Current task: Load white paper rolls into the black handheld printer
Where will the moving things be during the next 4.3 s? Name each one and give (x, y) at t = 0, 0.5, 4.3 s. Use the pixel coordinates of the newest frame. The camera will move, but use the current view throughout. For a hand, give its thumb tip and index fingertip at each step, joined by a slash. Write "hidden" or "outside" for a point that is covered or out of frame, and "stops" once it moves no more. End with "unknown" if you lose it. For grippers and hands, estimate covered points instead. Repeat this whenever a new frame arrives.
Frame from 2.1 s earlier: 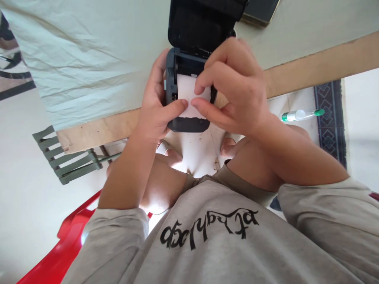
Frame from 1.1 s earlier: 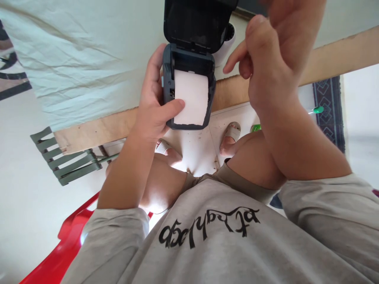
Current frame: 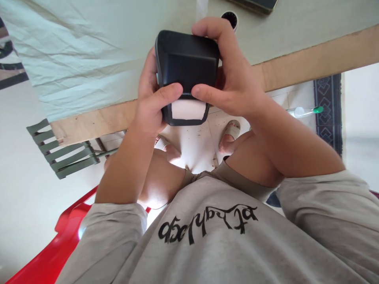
black handheld printer: (187, 77) (188, 76) (170, 89)
left hand: (178, 91)/(175, 50) (178, 100)/(178, 50) (144, 93)/(173, 90)
right hand: (197, 91)/(191, 36) (194, 93)/(190, 36) (262, 34)/(273, 7)

